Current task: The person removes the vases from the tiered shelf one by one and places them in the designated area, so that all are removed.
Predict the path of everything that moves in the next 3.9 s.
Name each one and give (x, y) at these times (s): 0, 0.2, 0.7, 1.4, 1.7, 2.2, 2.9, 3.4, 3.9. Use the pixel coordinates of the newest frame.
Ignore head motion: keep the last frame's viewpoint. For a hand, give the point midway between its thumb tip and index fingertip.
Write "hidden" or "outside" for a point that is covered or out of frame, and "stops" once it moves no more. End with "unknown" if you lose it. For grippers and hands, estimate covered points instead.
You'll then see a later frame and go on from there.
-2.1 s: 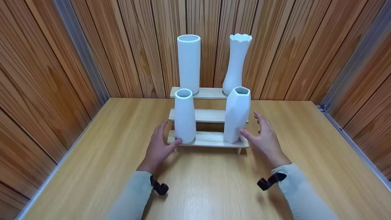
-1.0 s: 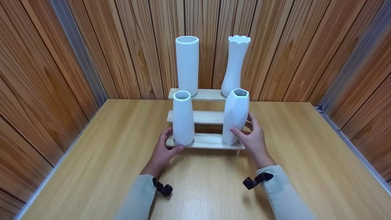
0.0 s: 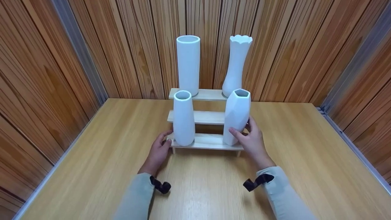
white faceted vase: (236, 117) (236, 118) (237, 117) (239, 117) (242, 116) (247, 116) (256, 117) (263, 118) (268, 118)
right hand: (240, 119) (240, 119) (240, 119) (243, 119) (246, 118) (252, 117) unknown

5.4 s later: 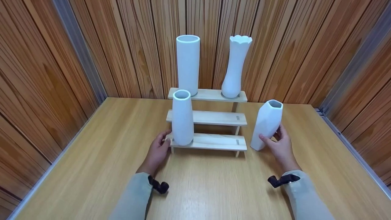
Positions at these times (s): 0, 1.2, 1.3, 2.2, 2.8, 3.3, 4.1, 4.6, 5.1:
white faceted vase: (267, 125) (264, 115) (264, 114) (263, 108) stops
right hand: (272, 126) (268, 117) (268, 116) (267, 110) (271, 112) (273, 114) (245, 118) (222, 120) (206, 123)

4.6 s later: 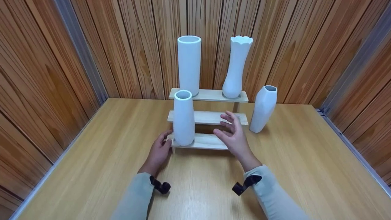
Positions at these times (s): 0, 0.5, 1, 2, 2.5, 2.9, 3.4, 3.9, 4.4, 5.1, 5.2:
white tapered round vase: (184, 118) (184, 118) (184, 118) (184, 119) (183, 119) (183, 119) (185, 118) (190, 120) (202, 121) (219, 122) (221, 122)
right hand: (223, 120) (208, 123) (199, 122) (190, 117) (188, 117) (188, 117) (189, 116) (194, 118) (205, 119) (223, 120) (225, 120)

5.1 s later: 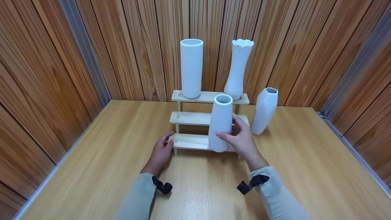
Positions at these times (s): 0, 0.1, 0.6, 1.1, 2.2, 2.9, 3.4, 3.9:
white tapered round vase: (221, 123) (223, 123) (236, 123) (247, 124) (274, 124) (284, 123) (288, 123) (291, 121)
right hand: (224, 121) (227, 121) (239, 122) (252, 122) (281, 122) (291, 120) (295, 120) (297, 119)

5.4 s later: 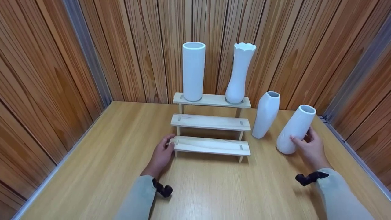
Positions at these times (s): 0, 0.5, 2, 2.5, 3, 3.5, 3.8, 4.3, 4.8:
white tapered round vase: (296, 130) (296, 124) (295, 117) stops
right hand: (303, 128) (301, 124) (307, 118) (311, 115) (303, 108) (291, 97) (282, 91) (266, 81) (256, 75)

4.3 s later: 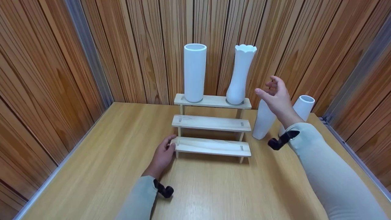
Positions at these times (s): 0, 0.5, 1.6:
right hand: (267, 83) (257, 77) unknown

